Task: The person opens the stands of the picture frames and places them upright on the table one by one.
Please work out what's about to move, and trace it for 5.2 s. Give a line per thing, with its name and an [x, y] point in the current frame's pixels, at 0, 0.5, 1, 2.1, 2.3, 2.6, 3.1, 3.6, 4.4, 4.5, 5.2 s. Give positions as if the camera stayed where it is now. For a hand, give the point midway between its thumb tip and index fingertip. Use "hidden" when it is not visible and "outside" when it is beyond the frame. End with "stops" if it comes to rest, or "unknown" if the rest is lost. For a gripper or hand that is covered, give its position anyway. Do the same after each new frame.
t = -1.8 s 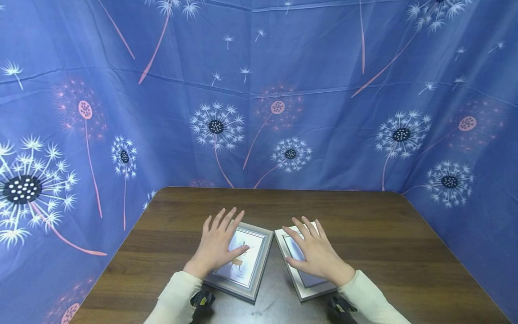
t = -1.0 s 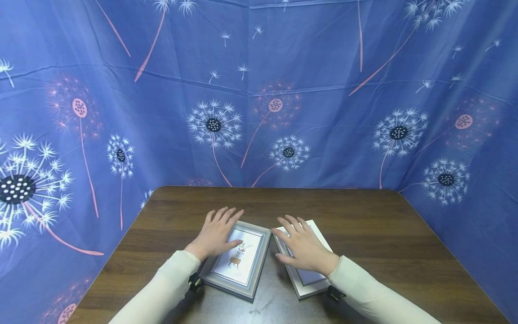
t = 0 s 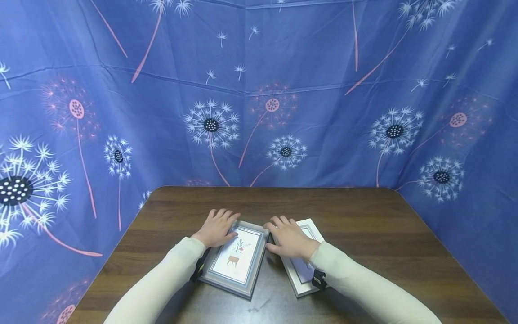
silver picture frame: [234, 257] [234, 257] [235, 256] [234, 256] [235, 254] [236, 251] [239, 246] [242, 243] [248, 242] [247, 242] [249, 246]
left hand: [243, 227] [242, 230] [247, 229] [244, 226] [244, 223] [244, 219] [243, 210] [245, 208] [247, 210] [247, 211] [246, 220]
right hand: [269, 238] [269, 239] [272, 239] [282, 230] [285, 227] [291, 221] [294, 217] [296, 213] [302, 209] [302, 209] [303, 213]

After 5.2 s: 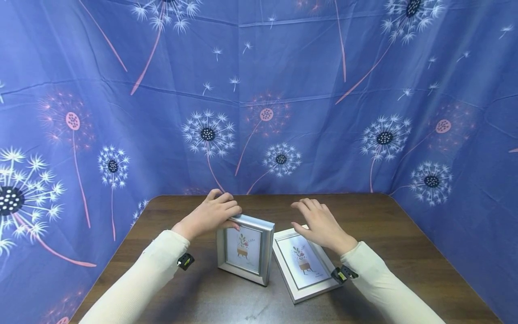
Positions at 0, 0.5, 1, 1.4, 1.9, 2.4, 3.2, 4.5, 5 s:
silver picture frame: [244, 248] [245, 251] [248, 248] [252, 247] [258, 248] [258, 246] [266, 243] [272, 241] [270, 245]
right hand: [298, 217] [298, 221] [301, 218] [304, 216] [305, 215] [301, 214] [289, 224] [282, 234] [283, 234]

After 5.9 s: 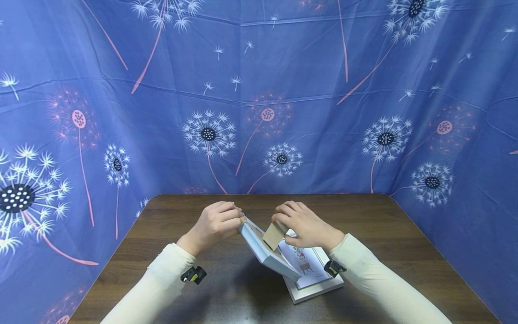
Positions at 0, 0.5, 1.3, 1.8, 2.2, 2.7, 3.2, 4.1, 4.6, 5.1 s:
silver picture frame: [267, 248] [267, 248] [263, 246] [255, 241] [246, 234] [241, 228] [242, 222] [244, 223] [242, 223] [237, 219]
left hand: [247, 223] [247, 221] [247, 217] [241, 212] [238, 209] [235, 206] [238, 200] [241, 200] [239, 198] [233, 193]
right hand: [284, 230] [285, 229] [290, 223] [293, 221] [295, 220] [293, 223] [282, 229] [276, 233] [275, 232] [269, 229]

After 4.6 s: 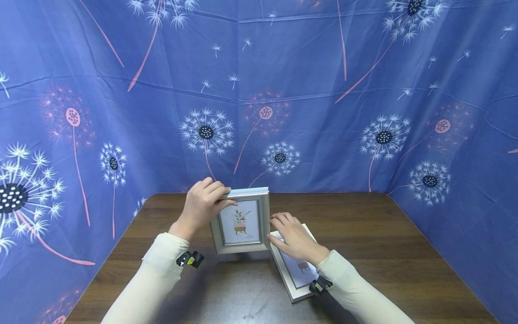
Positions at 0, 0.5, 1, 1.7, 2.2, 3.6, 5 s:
silver picture frame: [240, 222] [235, 218] [226, 214] [216, 213] [211, 213] [202, 219] [199, 220]
left hand: [237, 198] [231, 192] [225, 186] [216, 185] [209, 185] [201, 191] [195, 191]
right hand: [273, 232] [267, 228] [258, 225] [247, 224] [241, 224] [229, 232] [226, 231]

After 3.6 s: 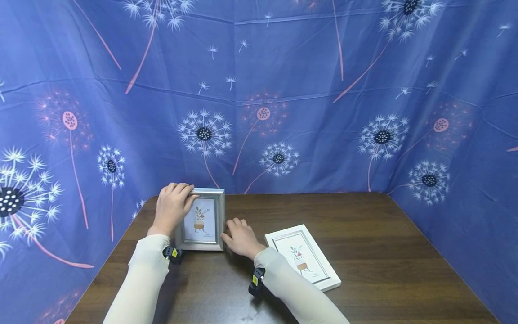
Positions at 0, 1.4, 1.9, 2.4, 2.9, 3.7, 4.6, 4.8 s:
left hand: [199, 192] [192, 193] [193, 194] [194, 191] [203, 190] [237, 201] [266, 222] [270, 226]
right hand: [228, 234] [225, 233] [224, 233] [231, 230] [243, 228] [266, 227] [293, 239] [298, 240]

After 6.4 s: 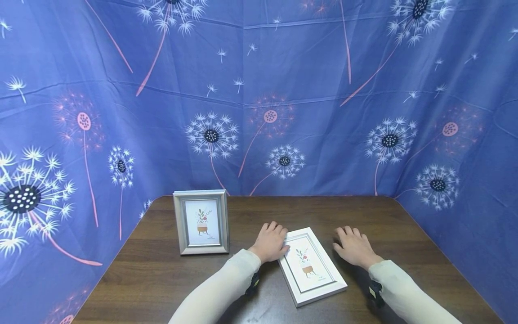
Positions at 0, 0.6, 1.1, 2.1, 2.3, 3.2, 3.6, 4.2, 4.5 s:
white picture frame: [306, 265] [306, 265] [306, 264] [307, 262] [307, 260] [302, 254] [300, 251] [298, 247] [297, 246]
left hand: [292, 241] [289, 241] [290, 241] [292, 235] [293, 232] [290, 223] [289, 221] stops
right hand: [342, 241] [343, 244] [343, 244] [343, 239] [345, 238] [345, 235] [345, 234] stops

